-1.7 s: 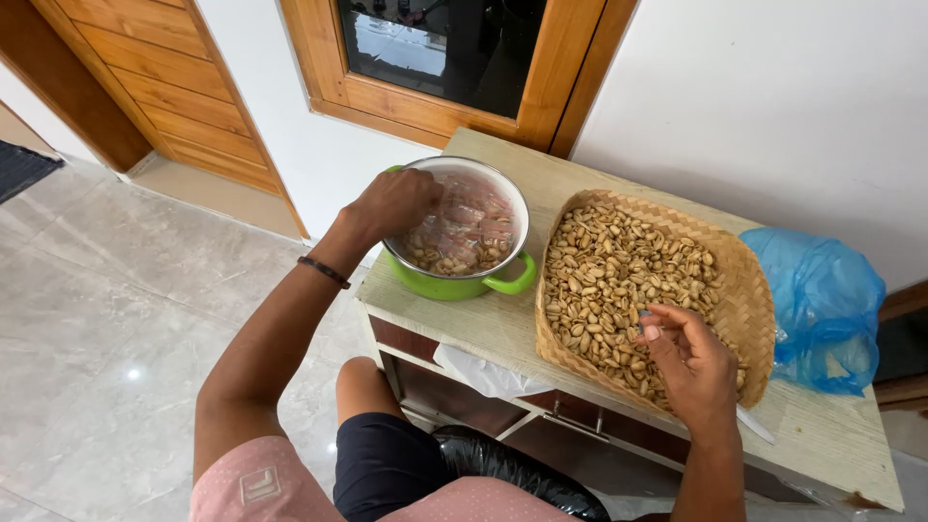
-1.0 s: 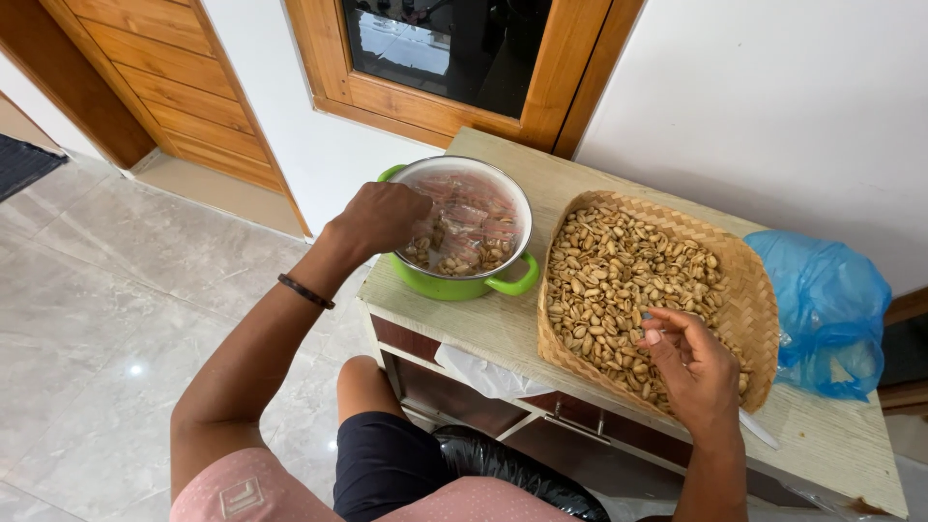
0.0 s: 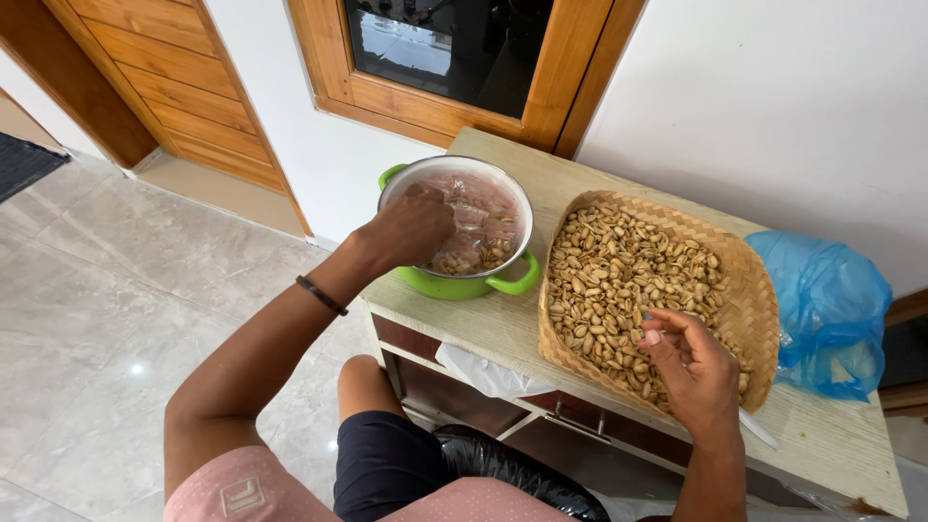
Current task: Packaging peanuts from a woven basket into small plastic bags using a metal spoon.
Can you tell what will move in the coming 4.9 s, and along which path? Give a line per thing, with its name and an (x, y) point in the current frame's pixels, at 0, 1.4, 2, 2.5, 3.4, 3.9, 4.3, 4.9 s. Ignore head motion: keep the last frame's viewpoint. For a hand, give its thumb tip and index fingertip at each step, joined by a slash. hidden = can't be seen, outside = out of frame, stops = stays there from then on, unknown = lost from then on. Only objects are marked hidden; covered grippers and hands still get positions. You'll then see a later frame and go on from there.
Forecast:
small clear zip bag: hidden hidden hidden hidden hidden hidden (875, 327) (869, 379)
left hand: (439, 235)/(433, 243) (468, 227)/(472, 229) (501, 219)/(496, 210) (512, 224)/(520, 206) (657, 372)/(642, 324) (655, 365)/(641, 322) (649, 361)/(649, 309) (640, 354)/(644, 305)
right hand: (651, 336)/(649, 312) (649, 339)/(647, 312) (663, 335)/(666, 310) (888, 410)/(898, 404) (775, 349)/(794, 333) (835, 347)/(838, 343) (924, 336)/outside (922, 411)/(914, 385)

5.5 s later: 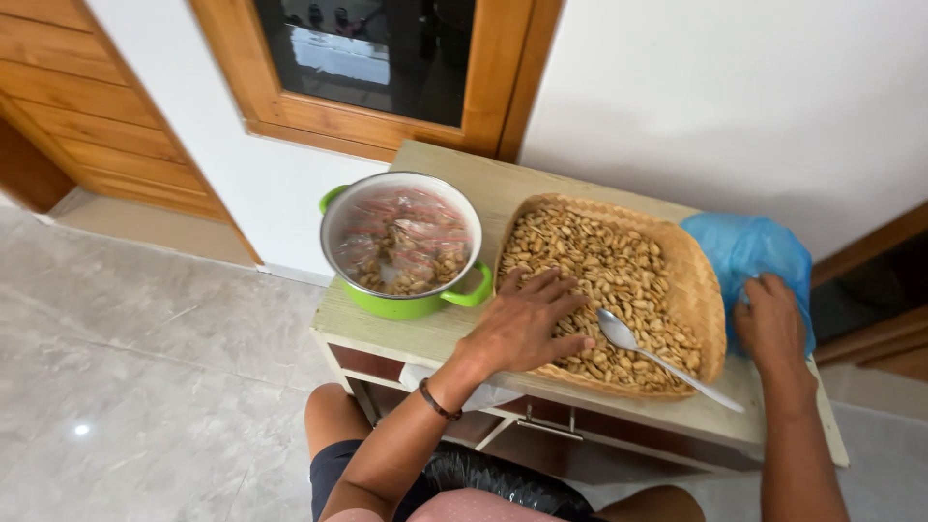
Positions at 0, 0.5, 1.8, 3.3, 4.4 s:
small clear zip bag: hidden hidden (848, 284) (602, 292) (587, 276)
small clear zip bag: hidden hidden (843, 309) (689, 344) (689, 344)
small clear zip bag: hidden hidden (854, 275) (605, 287) (812, 306)
left hand: (594, 342)/(590, 297) (593, 341)/(588, 296) (590, 342)/(586, 297) (576, 294)/(572, 296) (552, 279)/(547, 286)
right hand: (746, 306)/(747, 298) (752, 288)/(757, 284) (879, 301)/(873, 310) (633, 292)/(621, 302) (832, 327)/(818, 333)

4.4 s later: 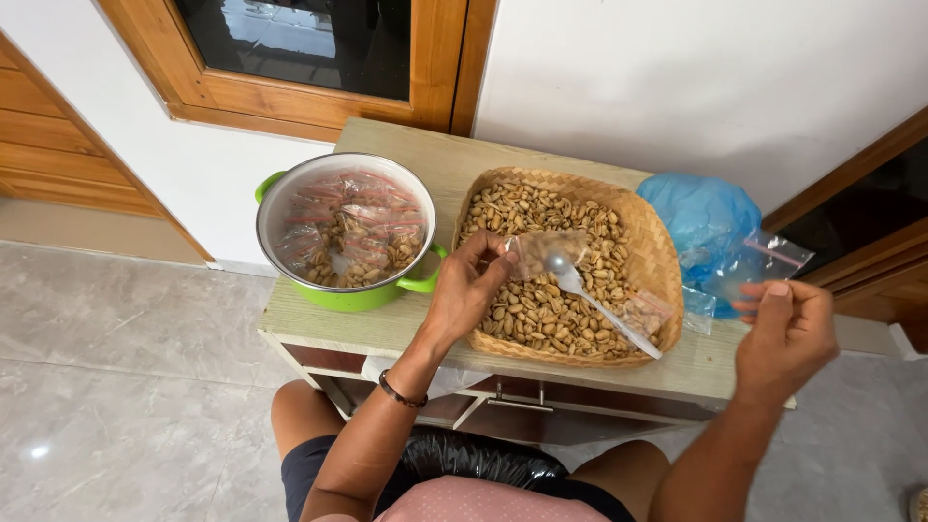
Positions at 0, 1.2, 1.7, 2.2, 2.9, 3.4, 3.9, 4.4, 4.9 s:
small clear zip bag: (545, 252) (529, 282) (527, 281) (530, 281) (531, 282) (536, 289) (541, 297) (535, 279) (515, 256)
left hand: (510, 258)/(506, 265) (535, 282)/(524, 289) (536, 280)/(515, 294) (525, 279)/(515, 291) (529, 286)/(524, 294) (543, 307)/(549, 257) (555, 324)/(557, 275) (548, 298)/(553, 252) (543, 286)/(534, 219)
right hand: (781, 285)/(769, 291) (537, 294)/(530, 289) (534, 285)/(526, 289) (549, 282)/(541, 285) (547, 282)/(530, 269) (558, 290)/(541, 273) (559, 303)/(540, 289) (585, 306)/(567, 282) (614, 322)/(617, 325)

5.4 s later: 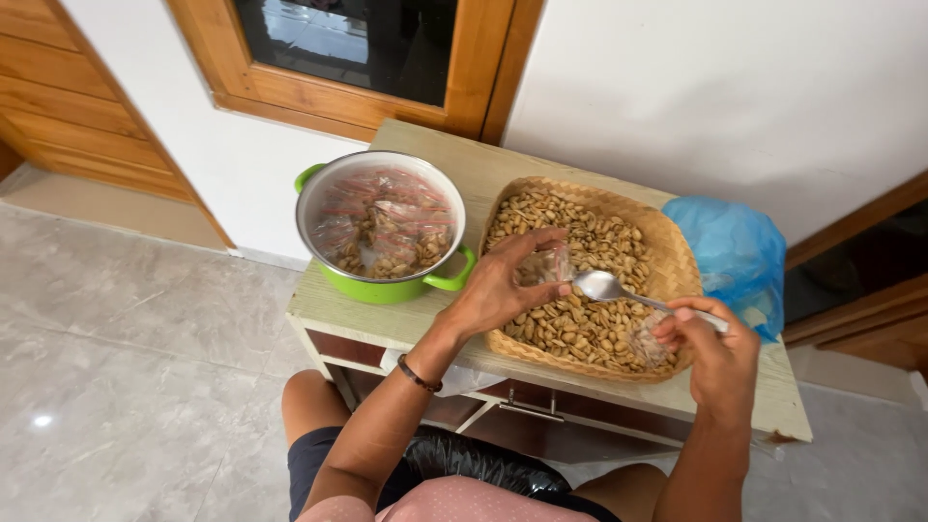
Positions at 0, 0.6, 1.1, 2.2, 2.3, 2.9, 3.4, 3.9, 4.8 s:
metal spoon: (644, 300) (614, 300) (632, 295) (638, 301) (638, 301) (647, 298) (617, 326) (658, 284) (649, 293)
small clear zip bag: (544, 267) (543, 264) (547, 262) (545, 262) (545, 262) (542, 262) (541, 264) (541, 263) (551, 284)
right hand: (685, 311)/(674, 302) (655, 290)/(625, 294) (689, 298)/(655, 293) (685, 298)/(654, 296) (689, 297)/(656, 296) (698, 310)/(671, 305) (652, 312)/(627, 318) (707, 287)/(680, 288) (693, 323)/(670, 312)

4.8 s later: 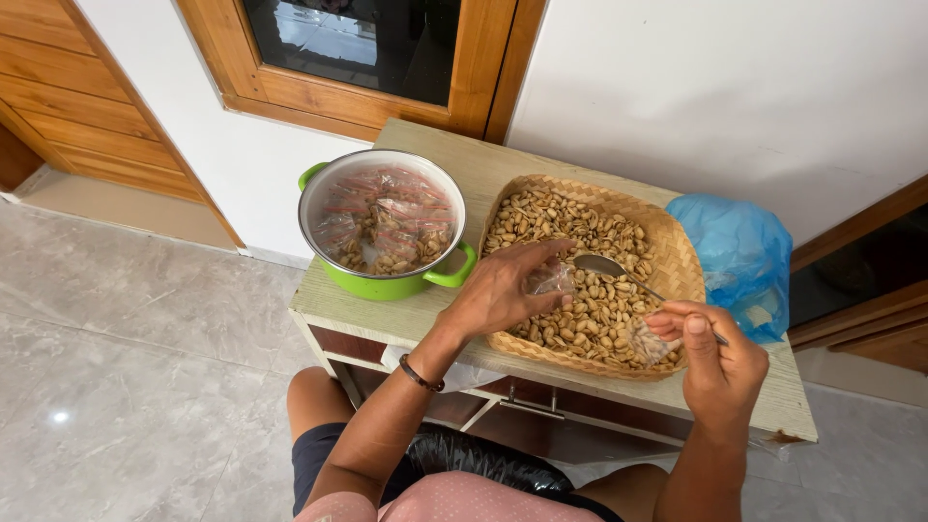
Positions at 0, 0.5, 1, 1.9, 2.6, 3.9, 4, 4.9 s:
metal spoon: (642, 286) (661, 273) (632, 292) (660, 271) (652, 247) (649, 280) (643, 283) (647, 292)
small clear zip bag: (550, 280) (544, 270) (540, 263) (542, 263) (544, 270) (540, 266) (539, 267) (544, 260)
left hand: (569, 301)/(573, 241) (562, 291)/(560, 231) (561, 282)/(560, 229) (562, 290)/(561, 231) (564, 296)/(566, 237) (561, 288)/(561, 229) stops
right hand: (691, 318)/(669, 308) (705, 301)/(686, 291) (666, 282)/(641, 289) (741, 253)/(701, 271) (710, 200)/(682, 227) (725, 301)/(694, 295) (709, 299)/(682, 296) (705, 291)/(677, 297)

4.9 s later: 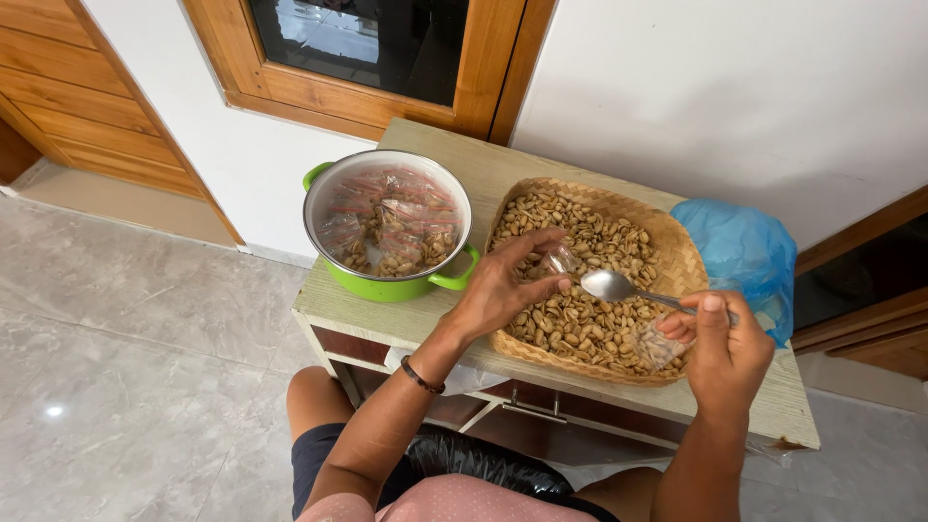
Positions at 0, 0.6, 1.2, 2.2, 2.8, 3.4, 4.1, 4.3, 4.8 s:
metal spoon: (652, 297) (646, 303) (642, 282) (602, 325) stops
small clear zip bag: (551, 264) (549, 268) (569, 267) (592, 283) (581, 274) (576, 274) (583, 276) (583, 278) (584, 269)
left hand: (566, 288)/(563, 232) (569, 291)/(565, 234) (567, 294)/(563, 225) (590, 296)/(619, 237) (588, 262)/(596, 244) (589, 254)/(595, 249) (587, 256)/(594, 249) (587, 260)/(595, 252) (578, 253)/(589, 245)
right hand: (711, 297)/(683, 303) (718, 297)/(686, 306) (706, 315)/(683, 310) (620, 300)/(607, 269) (603, 258)/(601, 253) (595, 259)/(593, 255) (596, 262)/(596, 261) (597, 263)/(595, 263) (607, 260)/(607, 256)

